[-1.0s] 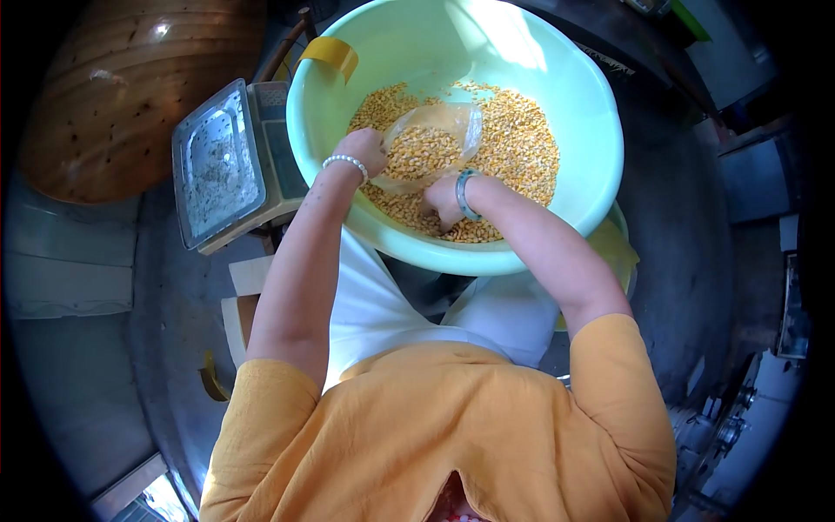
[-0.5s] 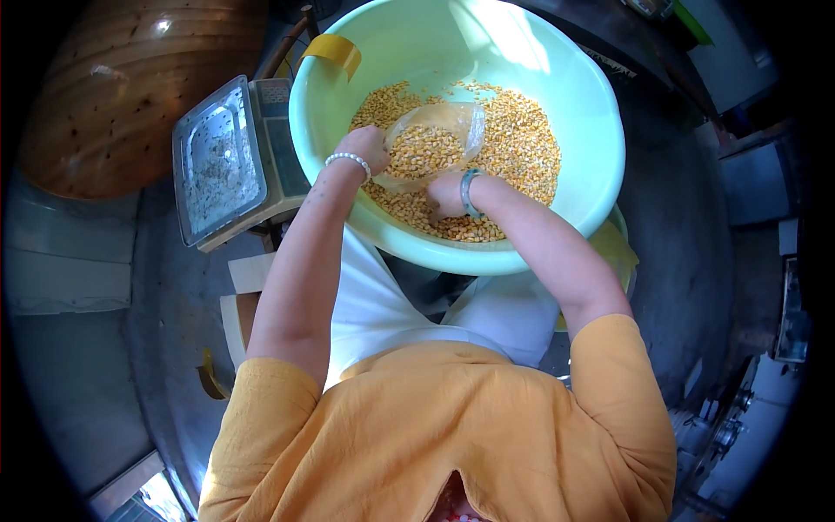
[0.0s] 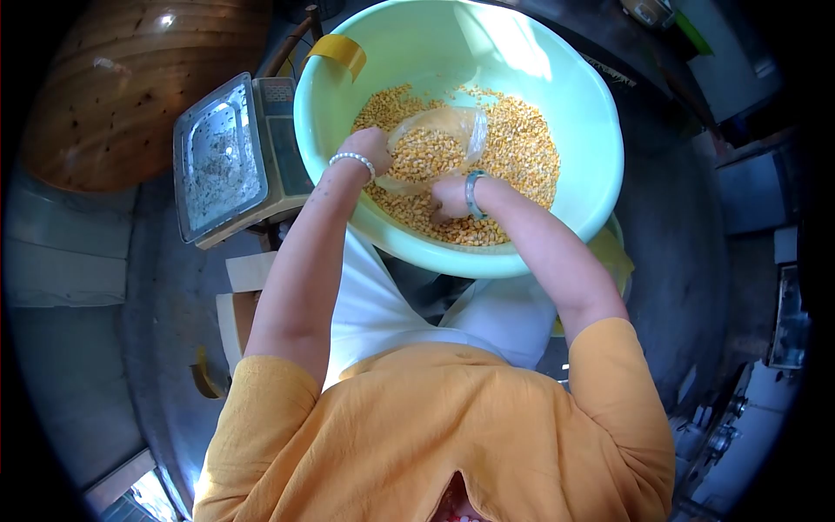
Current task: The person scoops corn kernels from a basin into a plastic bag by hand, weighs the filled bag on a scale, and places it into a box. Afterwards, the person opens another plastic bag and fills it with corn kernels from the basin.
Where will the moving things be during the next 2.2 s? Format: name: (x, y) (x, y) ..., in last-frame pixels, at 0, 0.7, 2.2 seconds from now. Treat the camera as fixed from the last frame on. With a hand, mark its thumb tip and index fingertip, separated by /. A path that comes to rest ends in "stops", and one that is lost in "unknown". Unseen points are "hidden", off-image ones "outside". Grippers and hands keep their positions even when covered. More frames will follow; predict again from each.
clear plastic bag of corn kernels: (431, 150) (414, 154) (202, 135)
left hand: (386, 156)/(379, 152) (380, 162)/(377, 157) (143, 135)/(153, 133)
right hand: (437, 222)/(441, 215) (413, 130)/(417, 130) (222, 48)/(233, 51)

